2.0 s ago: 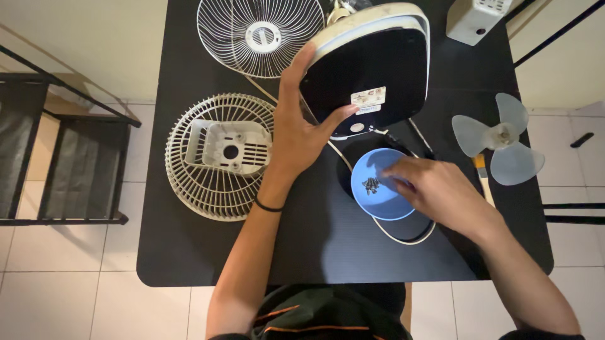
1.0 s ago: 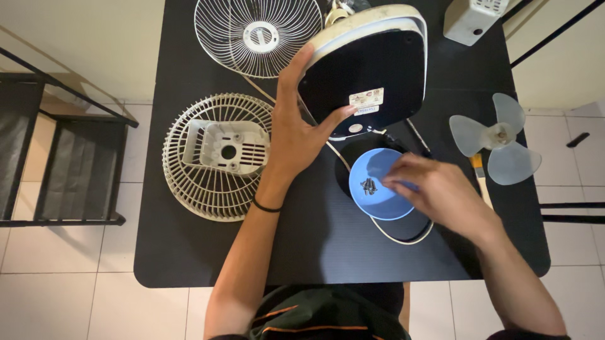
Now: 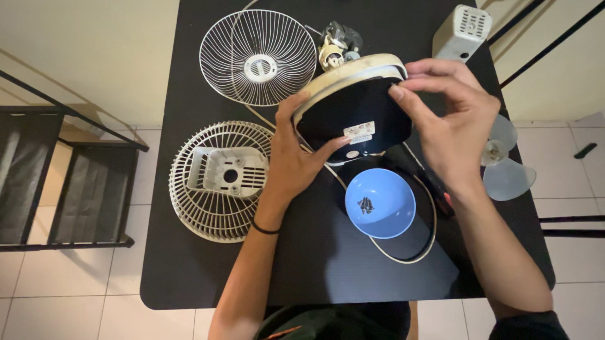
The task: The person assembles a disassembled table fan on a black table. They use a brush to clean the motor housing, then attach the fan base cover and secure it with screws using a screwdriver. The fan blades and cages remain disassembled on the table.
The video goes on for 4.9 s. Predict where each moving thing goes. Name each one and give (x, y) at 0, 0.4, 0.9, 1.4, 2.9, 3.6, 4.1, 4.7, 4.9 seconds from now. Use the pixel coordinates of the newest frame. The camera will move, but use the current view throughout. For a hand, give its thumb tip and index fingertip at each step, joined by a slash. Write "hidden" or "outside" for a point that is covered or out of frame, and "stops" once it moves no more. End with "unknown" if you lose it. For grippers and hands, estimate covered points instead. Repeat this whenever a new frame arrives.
black and red screwdriver: (425, 177) (425, 177) (425, 177) (425, 177) (425, 177) (477, 176) (448, 204) (437, 194) (437, 193)
small metal screw: (393, 85) (390, 86) (389, 87) (392, 84) (384, 84) (386, 86) (399, 94) stops
left hand: (347, 143)/(304, 92) (345, 141)/(304, 93) (346, 142)/(304, 94) (344, 137)/(305, 83) (351, 137)/(302, 87) (354, 141)/(302, 93) (360, 142)/(318, 92) stops
right hand: (394, 96)/(402, 86) (390, 93)/(400, 56) (393, 94)/(407, 70) (392, 91)/(400, 70) (431, 129)/(441, 127) (499, 207)/(500, 199) (450, 238)/(470, 226) (440, 227)/(460, 211) (440, 226)/(460, 210)

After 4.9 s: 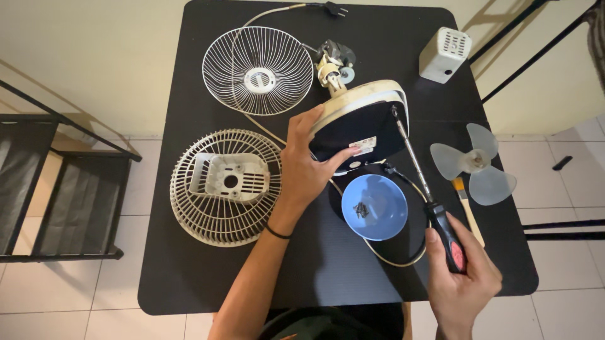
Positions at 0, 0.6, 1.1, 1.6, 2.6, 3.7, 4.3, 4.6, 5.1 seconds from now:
white fan base with black bottom cover: (357, 126) (358, 126) (360, 133) (360, 135) (362, 136) stops
black and red screwdriver: (429, 198) (432, 198) (443, 203) (437, 208) (425, 209) (430, 211) stops
small metal screw: (393, 109) (396, 109) (397, 117) (397, 121) hidden hidden hidden hidden hidden
left hand: (356, 152)/(320, 105) (357, 153)/(321, 107) (354, 158)/(330, 105) (353, 161)/(337, 107) (347, 164)/(363, 96) (377, 139)/(370, 96) stops
right hand: (432, 230)/(451, 215) (432, 233)/(456, 217) (449, 231)/(481, 219) (439, 241)/(465, 241) (436, 240)/(456, 224) (428, 241)/(452, 231) (434, 244)/(449, 226) (420, 253)/(445, 230) (434, 239)/(461, 222)

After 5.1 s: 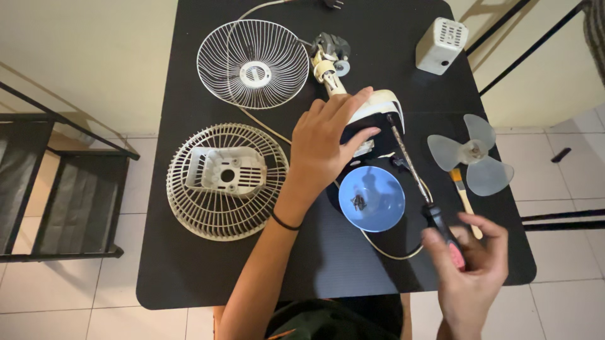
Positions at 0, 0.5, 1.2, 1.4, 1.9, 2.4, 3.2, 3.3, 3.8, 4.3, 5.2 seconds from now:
black and red screwdriver: (427, 200) (425, 202) (426, 202) (424, 202) (431, 203) (428, 204) (438, 204) (438, 204) (447, 202) stops
right hand: (431, 230)/(457, 213) (436, 232)/(459, 216) (437, 234)/(461, 219) (416, 239)/(466, 223) (436, 238)/(467, 225) (421, 241)/(476, 232) (438, 249)/(495, 240) (444, 246)/(490, 240) (465, 244)/(505, 227) (447, 247)/(505, 245) (444, 246)/(508, 245)

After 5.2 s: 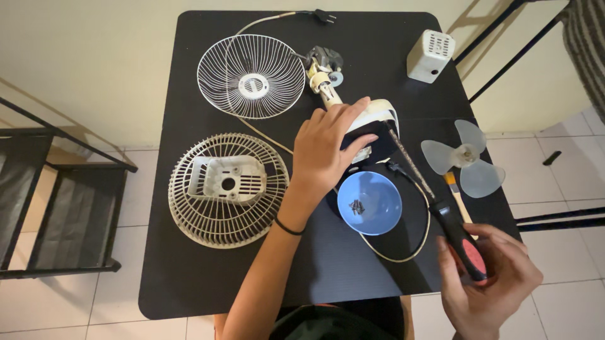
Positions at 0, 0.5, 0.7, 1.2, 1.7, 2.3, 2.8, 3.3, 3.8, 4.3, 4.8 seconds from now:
black and red screwdriver: (436, 203) (438, 201) (437, 203) (434, 201) (442, 200) (442, 200) (442, 200) (439, 198) (447, 197) stops
right hand: (439, 244)/(498, 240) (446, 242)/(511, 240) (454, 240)/(512, 232) (442, 245)/(500, 239) (463, 234)/(510, 229) (454, 242)/(517, 244) (471, 232)/(492, 226) (448, 235)/(483, 238) (459, 229)/(494, 228) (452, 234)/(487, 228) (456, 233)/(493, 226)

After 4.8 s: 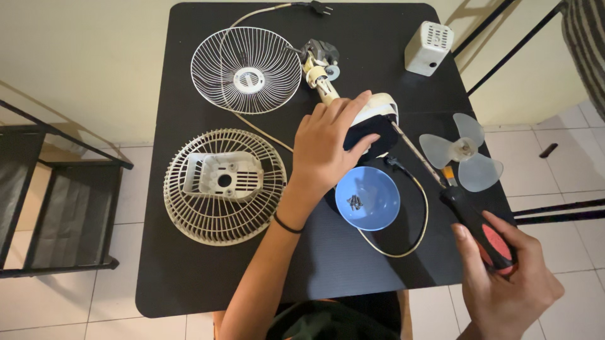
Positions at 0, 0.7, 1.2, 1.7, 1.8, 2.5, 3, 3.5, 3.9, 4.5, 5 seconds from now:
white fan base with black bottom cover: (359, 128) (358, 129) (358, 129) (358, 129) (357, 129) (357, 129) (356, 130) (357, 129) (350, 131) (351, 127) (335, 103)
black and red screwdriver: (447, 191) (448, 191) (449, 190) (447, 189) (445, 190) (446, 190) (449, 188) (450, 186) (454, 197) (490, 219) (442, 161)
small metal screw: hidden hidden hidden hidden hidden hidden hidden hidden hidden (380, 108) (367, 72)
left hand: (374, 140)/(366, 91) (372, 136)/(366, 91) (372, 135)/(367, 91) (370, 135)/(365, 92) (370, 135)/(365, 92) (372, 135)/(366, 92) (373, 144)/(366, 93) (372, 146)/(367, 94) (358, 147)/(357, 94) (335, 156)/(326, 101) (321, 117)/(280, 78)
right hand: (456, 228)/(493, 221) (460, 235)/(498, 225) (467, 230)/(499, 222) (457, 230)/(495, 221) (458, 234)/(497, 224) (459, 236)/(488, 221) (469, 230)/(492, 216) (467, 224)/(495, 208) (477, 226)/(496, 214) (520, 249)/(510, 245) (441, 182)/(459, 171)

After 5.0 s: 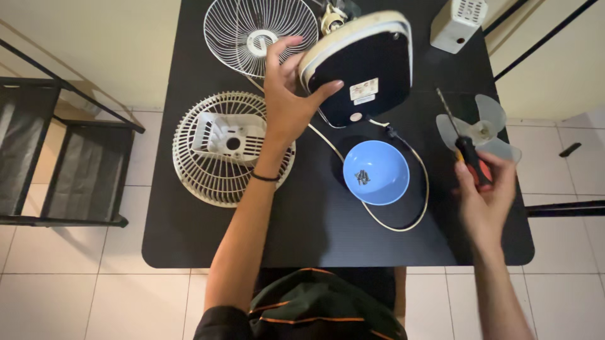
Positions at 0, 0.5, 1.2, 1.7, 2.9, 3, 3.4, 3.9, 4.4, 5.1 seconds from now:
white fan base with black bottom cover: (357, 70) (351, 62) (349, 69) (362, 60) (362, 75) (367, 72) (369, 74) stops
black and red screwdriver: (463, 144) (429, 132) hidden hidden hidden (419, 134) stops
small metal screw: (396, 37) (397, 5) (395, 18) (412, 2) (407, 28) (408, 27) (412, 26) (418, 24) (419, 29) (418, 30)
left hand: (340, 85)/(301, 39) (312, 52)/(291, 18) (320, 71)/(290, 20) (355, 103)/(294, 21) (358, 115)/(292, 36) (358, 113)/(292, 37) (358, 113)/(290, 39) (360, 114)/(282, 38) stops
right hand: (459, 166)/(480, 156) (423, 160)/(433, 129) (394, 121)/(404, 77) (394, 118)/(411, 70) (411, 136)/(426, 121) (400, 177)/(401, 165) (374, 193)/(375, 183) (370, 195)/(370, 180) (373, 188)/(374, 177) (372, 191)/(375, 185)

